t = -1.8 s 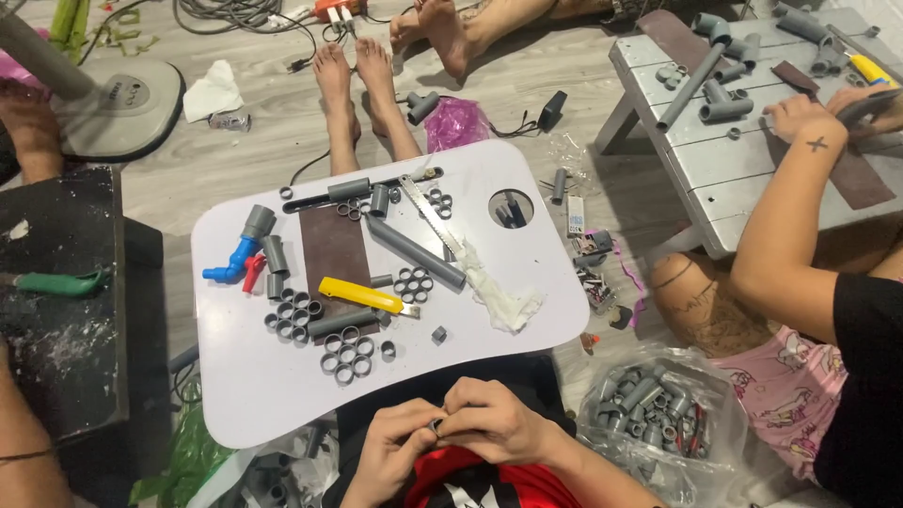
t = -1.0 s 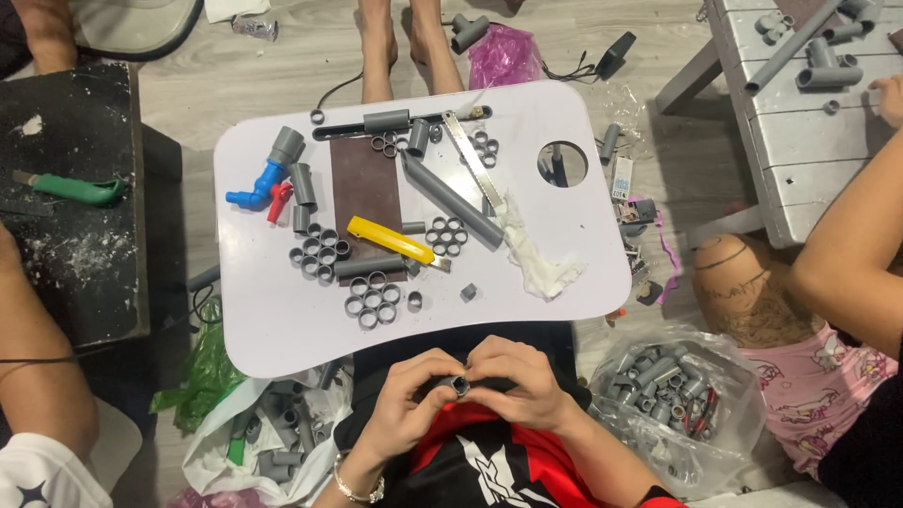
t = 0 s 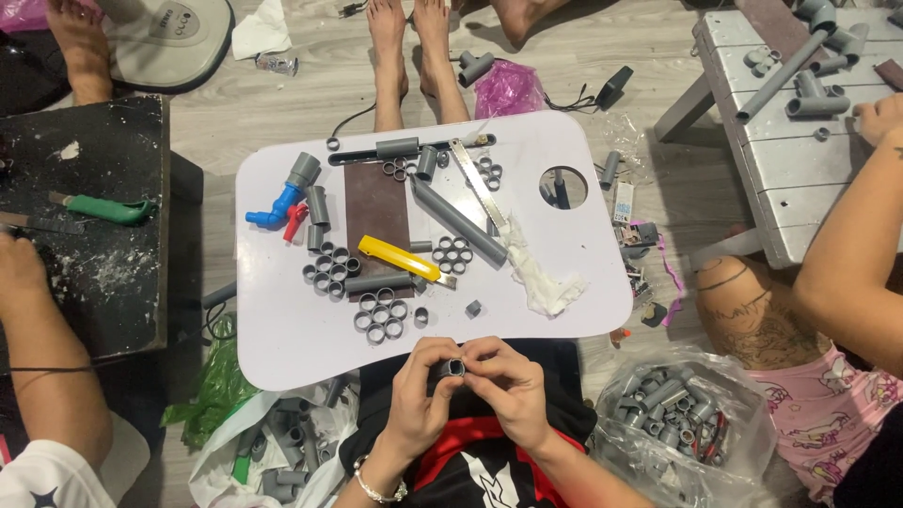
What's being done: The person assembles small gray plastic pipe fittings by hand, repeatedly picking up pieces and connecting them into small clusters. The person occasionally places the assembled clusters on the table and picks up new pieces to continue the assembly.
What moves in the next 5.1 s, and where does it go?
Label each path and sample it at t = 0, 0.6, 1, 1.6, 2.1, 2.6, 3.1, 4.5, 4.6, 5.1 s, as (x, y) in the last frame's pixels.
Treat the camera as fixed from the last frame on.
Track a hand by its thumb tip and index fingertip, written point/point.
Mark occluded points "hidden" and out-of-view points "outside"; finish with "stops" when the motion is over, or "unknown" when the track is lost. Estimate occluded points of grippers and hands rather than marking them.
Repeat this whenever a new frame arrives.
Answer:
short gray pipe: (453, 368) (448, 360) (450, 358) (450, 361) (443, 353) (398, 368) (407, 373) (433, 349) (439, 349) hidden
flower-shaped cluster of gray rings: (451, 255) (451, 255) (451, 255) (451, 255) (451, 255) (451, 255) (459, 283) (456, 337) (456, 337) (452, 345)
left hand: (453, 379)/(457, 357) (453, 369)/(451, 348) (462, 364)/(449, 346) (465, 369)/(458, 347) (449, 361)/(445, 342) (414, 367)/(408, 356) (427, 371)/(418, 358) (445, 347)/(437, 327) (448, 345)/(443, 328) (452, 354)/(449, 343)
right hand: (467, 376)/(465, 372) (467, 379)/(453, 356) (467, 386)/(465, 348) (462, 400)/(457, 357) (466, 377)/(453, 344) (468, 298)/(464, 276) (468, 297)/(469, 278) (463, 357)/(457, 349) (466, 356)/(457, 349) (456, 357)/(457, 333)

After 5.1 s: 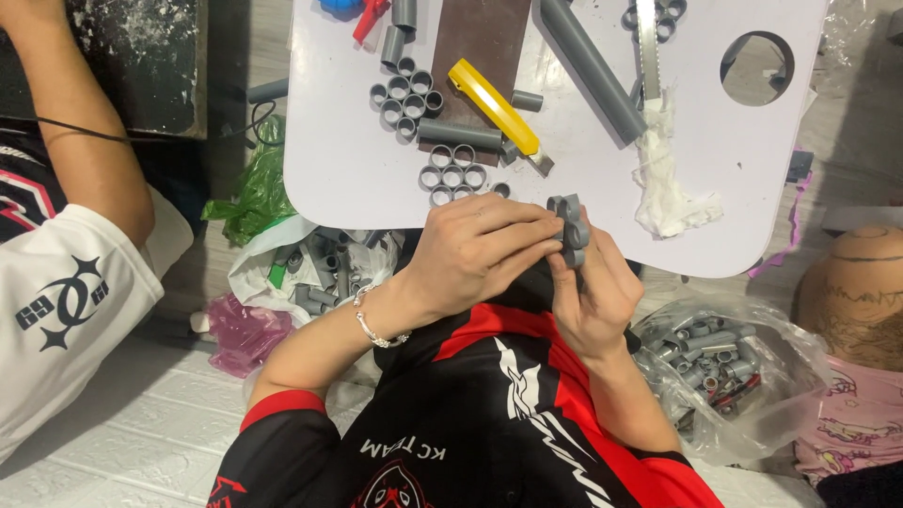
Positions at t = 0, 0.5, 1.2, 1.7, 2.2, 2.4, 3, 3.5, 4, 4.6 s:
flower-shaped cluster of gray rings: (569, 230) (570, 229) (585, 216) (581, 219) (578, 222) (574, 221) (719, 134) (594, 262) (590, 296) (578, 310)
left hand: (556, 239)/(557, 225) (561, 239)/(564, 223) (568, 222)/(562, 208) (562, 226)/(552, 221) (566, 229)/(555, 223) (564, 226)/(555, 219) (553, 224)/(547, 214) (530, 239)/(530, 226) (523, 245)/(512, 251) (530, 272)/(508, 294)
right hand: (556, 243)/(566, 213) (558, 244)/(564, 220) (562, 239)/(589, 201) (561, 240)/(582, 209) (563, 243)/(586, 203) (554, 244)/(573, 199) (738, 152)/(707, 111) (551, 270)/(571, 245) (537, 271)/(530, 242) (538, 295)/(534, 274)

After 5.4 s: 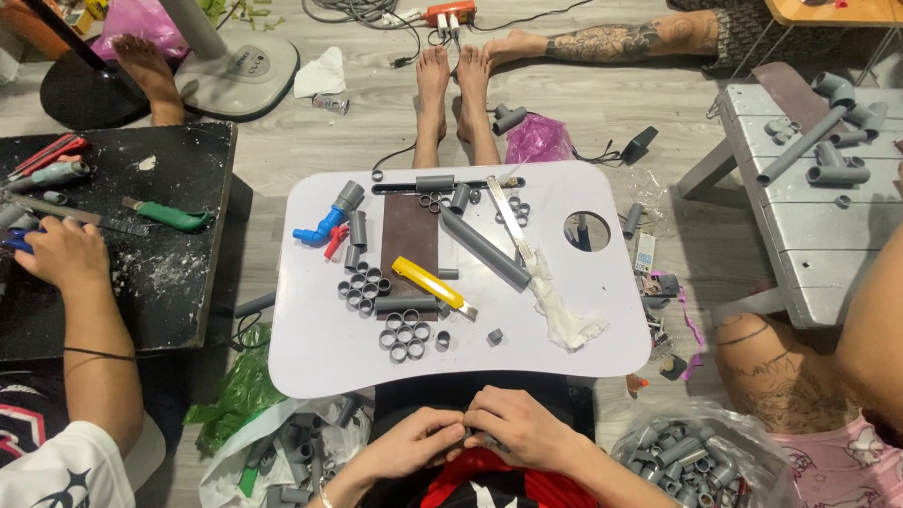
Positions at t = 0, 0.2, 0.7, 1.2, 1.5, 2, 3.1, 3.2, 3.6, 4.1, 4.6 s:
short gray pipe: hidden hidden hidden hidden hidden hidden (469, 399) (463, 374) (473, 372) (496, 373) (507, 370)
flower-shaped cluster of gray rings: (483, 436) (483, 433) (490, 435) (493, 428) (494, 428) (501, 418) (507, 392) (505, 366) (532, 366) (518, 364) (519, 359)
left hand: (466, 429)/(454, 453) (468, 422)/(454, 448) (471, 421)/(473, 445) (471, 424)/(479, 441) (470, 422)/(462, 444) (472, 419)/(471, 442) (470, 401)/(463, 423) (465, 377)/(462, 401) (477, 375)/(476, 388) (504, 383)/(496, 373) (508, 381)/(495, 369)
right hand: (464, 440)/(466, 424) (466, 435)/(469, 421) (469, 437)/(475, 424) (474, 430)/(472, 414) (475, 431)/(470, 412) (480, 430)/(470, 411) (491, 407)/(476, 379) (522, 374)/(490, 357) (575, 342)/(505, 346) (556, 363)/(498, 315) (542, 377)/(506, 315)

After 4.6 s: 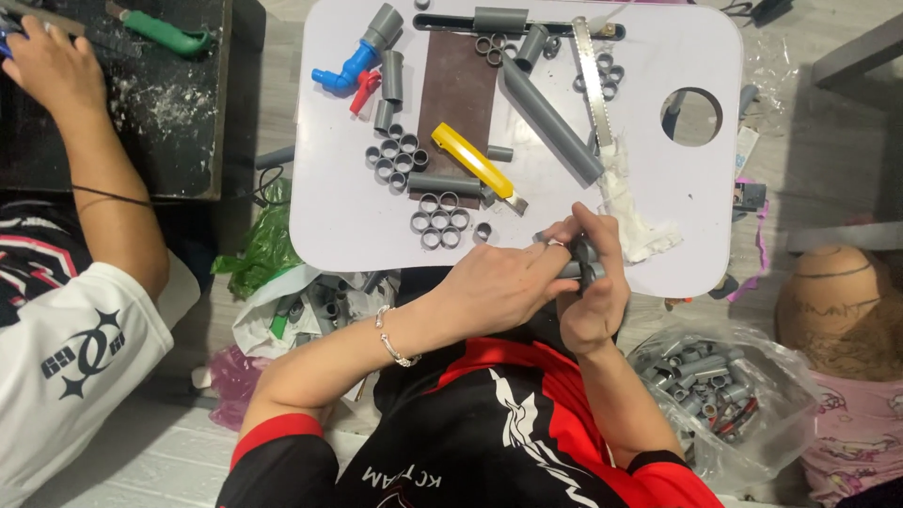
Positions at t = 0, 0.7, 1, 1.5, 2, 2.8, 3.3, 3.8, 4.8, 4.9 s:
flower-shaped cluster of gray rings: (587, 261) (579, 260) (592, 248) (607, 251) (574, 263) (550, 263) (564, 267) (581, 286) (558, 296) (554, 296)
left hand: (568, 284)/(551, 266) (563, 278)/(549, 260) (576, 273)/(566, 257) (574, 269)/(562, 270) (558, 286)/(548, 275) (551, 277)/(543, 268) (575, 286)/(555, 270) (583, 307)/(561, 294) (586, 317)/(592, 309) (585, 318)/(588, 311)
right hand: (615, 288)/(580, 205) (604, 259)/(569, 201) (611, 259)/(576, 199) (606, 264)/(572, 201) (612, 276)/(569, 222) (598, 267)/(555, 217) (611, 277)/(579, 216) (639, 326)/(624, 250) (615, 342)/(591, 274) (608, 340)/(581, 274)

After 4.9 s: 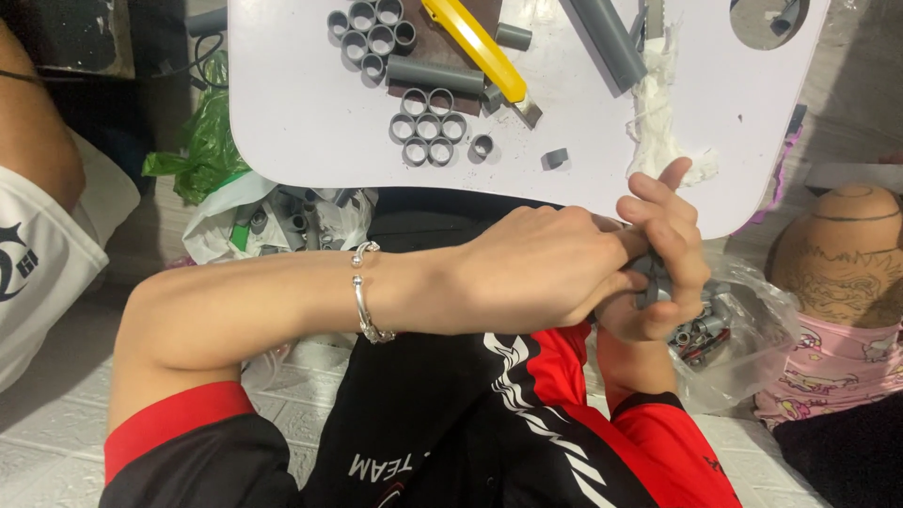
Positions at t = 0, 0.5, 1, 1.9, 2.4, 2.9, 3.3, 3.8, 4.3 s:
short gray pipe: hidden hidden (590, 236) (383, 186) (385, 176) (427, 175) (441, 187) (495, 251) (515, 258)
flower-shaped cluster of gray rings: (650, 278) (628, 252) (665, 220) (572, 128) (571, 96) stops
small gray pipe ring: (480, 147) (480, 147) (480, 147) (480, 147) (480, 147) (498, 170) (515, 191) (542, 239) (546, 249)
left hand: (640, 278)/(636, 264) (623, 257)/(580, 260) (619, 264)/(644, 233) (407, 196)/(417, 161) (349, 143)/(421, 132) (428, 163)/(448, 140) (463, 194)/(471, 166) (526, 266)/(550, 211) (536, 266)/(566, 226)
right hand: (674, 313)/(652, 227) (638, 282)/(608, 168) (663, 226)/(670, 123) (551, 161)/(579, 114) (521, 188)/(536, 151) (492, 175)/(486, 153) (522, 204)/(529, 195) (560, 245)/(547, 248) (558, 248)/(559, 256)

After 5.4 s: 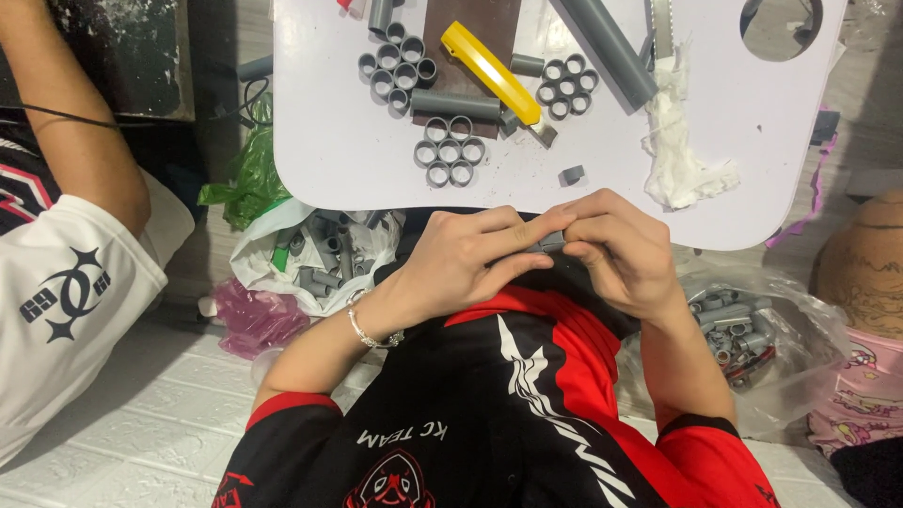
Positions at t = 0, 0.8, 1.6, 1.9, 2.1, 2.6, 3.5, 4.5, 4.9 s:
short gray pipe: (528, 247) (517, 250) (513, 262) (511, 238) (516, 241) (522, 238) (530, 246) (528, 248) (529, 256)
left hand: (545, 257)/(567, 209) (544, 264)/(565, 221) (534, 268)/(547, 233) (520, 249)/(536, 198) (521, 252)/(538, 208) (527, 243)/(547, 209) (552, 261)/(533, 225) (541, 265)/(567, 215) (543, 273)/(562, 229)
right hand: (562, 243)/(566, 247) (553, 254)/(553, 258) (544, 259)/(541, 258) (552, 250)/(578, 224) (543, 248)/(550, 222) (550, 249)/(547, 223) (565, 245)/(558, 235) (587, 254)/(575, 223) (556, 268)/(556, 234)

